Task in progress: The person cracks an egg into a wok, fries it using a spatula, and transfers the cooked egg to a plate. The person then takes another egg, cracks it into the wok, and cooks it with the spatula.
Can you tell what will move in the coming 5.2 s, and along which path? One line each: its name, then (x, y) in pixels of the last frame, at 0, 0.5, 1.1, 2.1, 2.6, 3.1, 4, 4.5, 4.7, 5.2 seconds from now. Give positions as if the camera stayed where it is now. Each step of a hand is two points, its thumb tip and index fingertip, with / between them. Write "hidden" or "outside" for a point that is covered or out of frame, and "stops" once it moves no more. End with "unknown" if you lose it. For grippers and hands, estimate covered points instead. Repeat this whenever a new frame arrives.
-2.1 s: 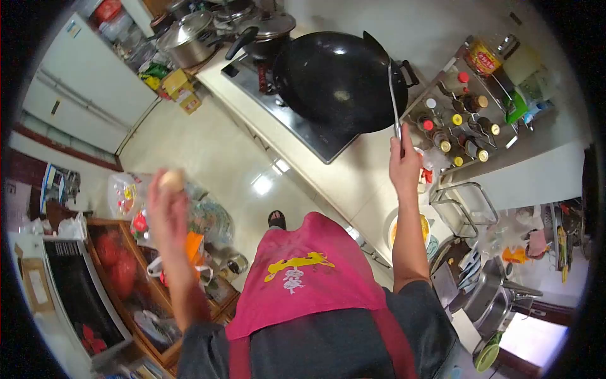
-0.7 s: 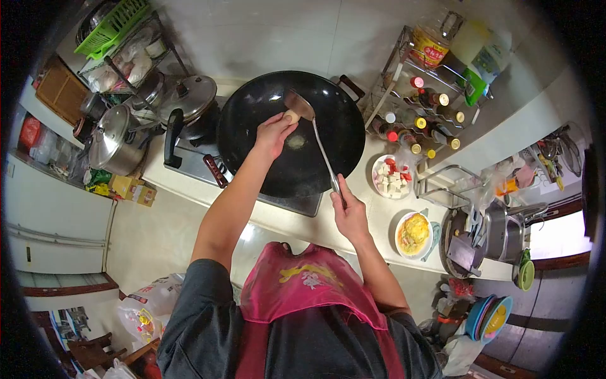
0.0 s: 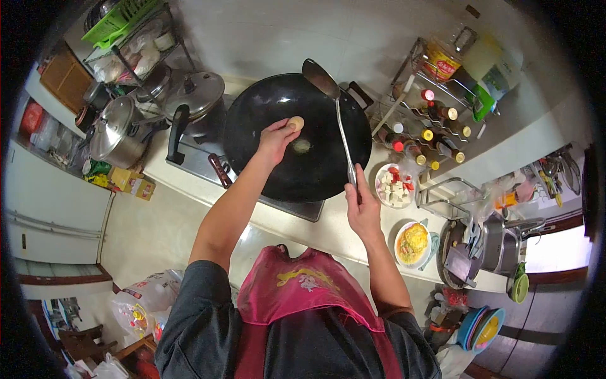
long metal spatula: (338, 114) (323, 134) (301, 94) (291, 98) (290, 98) (288, 102) (277, 70) (291, 83) (299, 85) (422, 175)
brown egg (shell): (295, 123) (295, 122) (302, 130) (302, 131) (302, 130) (301, 133) (298, 111) (300, 131) (298, 133) (317, 147)
left hand: (293, 125)/(292, 120) (292, 124)/(291, 119) (303, 131)/(300, 122) (304, 139)/(298, 127) (305, 138)/(298, 126) (303, 140)/(297, 129) (300, 121)/(299, 102) (300, 140)/(303, 122) (302, 139)/(302, 124) (316, 150)/(319, 143)
right hand: (348, 189)/(357, 168) (340, 197)/(349, 174) (306, 126)/(311, 129) (300, 132)/(308, 133) (303, 133)/(309, 132) (304, 135)/(308, 132) (304, 119)/(308, 107) (300, 134)/(313, 126) (300, 130)/(314, 125) (412, 212)/(403, 208)

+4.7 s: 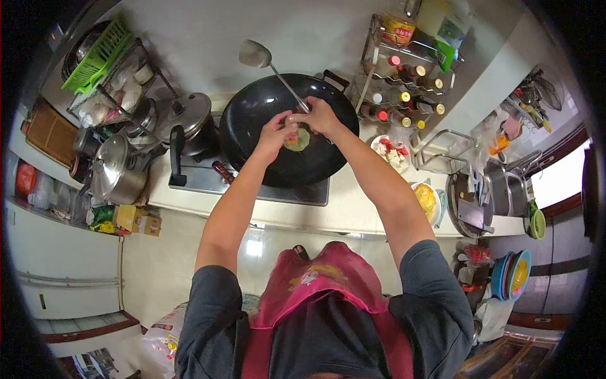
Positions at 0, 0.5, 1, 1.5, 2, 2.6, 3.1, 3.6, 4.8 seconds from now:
long metal spatula: (280, 79) (407, 120) (526, 198) (524, 216) (535, 175) (373, 176) (366, 183) stops
brown egg (shell): (290, 121) (310, 126) (497, 175) hidden hidden hidden hidden hidden hidden
left hand: (294, 125)/(291, 113) (310, 129)/(310, 123) (499, 179)/(495, 168) (495, 168)/(499, 165) (428, 238)/(423, 226) (324, 339)/(320, 340) (332, 334)/(329, 335) (335, 327)/(329, 328) (335, 325)/(331, 326)
right hand: (291, 117)/(302, 111) (409, 153)/(399, 154) (519, 214)/(517, 209) (519, 227)/(516, 225) (524, 204)/(523, 193) (395, 209)/(391, 186) (394, 209)/(389, 196) stops

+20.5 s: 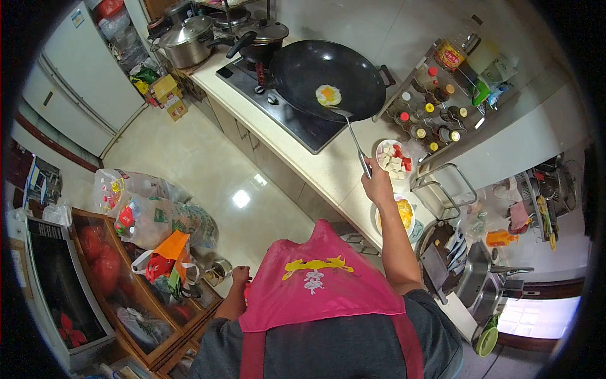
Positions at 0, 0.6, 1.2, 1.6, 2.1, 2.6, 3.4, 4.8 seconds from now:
long metal spatula: (353, 134) (353, 134) (353, 134) (353, 135) (353, 134) (353, 134) (352, 134) (352, 116)
left hand: (249, 265)/(249, 267) (248, 265)/(247, 266) (247, 265)/(246, 266) (247, 265)/(246, 266) (247, 265)/(247, 266) (247, 265)/(247, 266) (247, 265)/(247, 267) (236, 266)/(236, 268)
right hand: (367, 175)/(366, 161) (368, 176)/(367, 161) (366, 175)/(366, 160) (366, 176)/(366, 161) (366, 176)/(366, 161) (366, 176)/(366, 161) (366, 176)/(366, 160) (376, 143)/(370, 127)

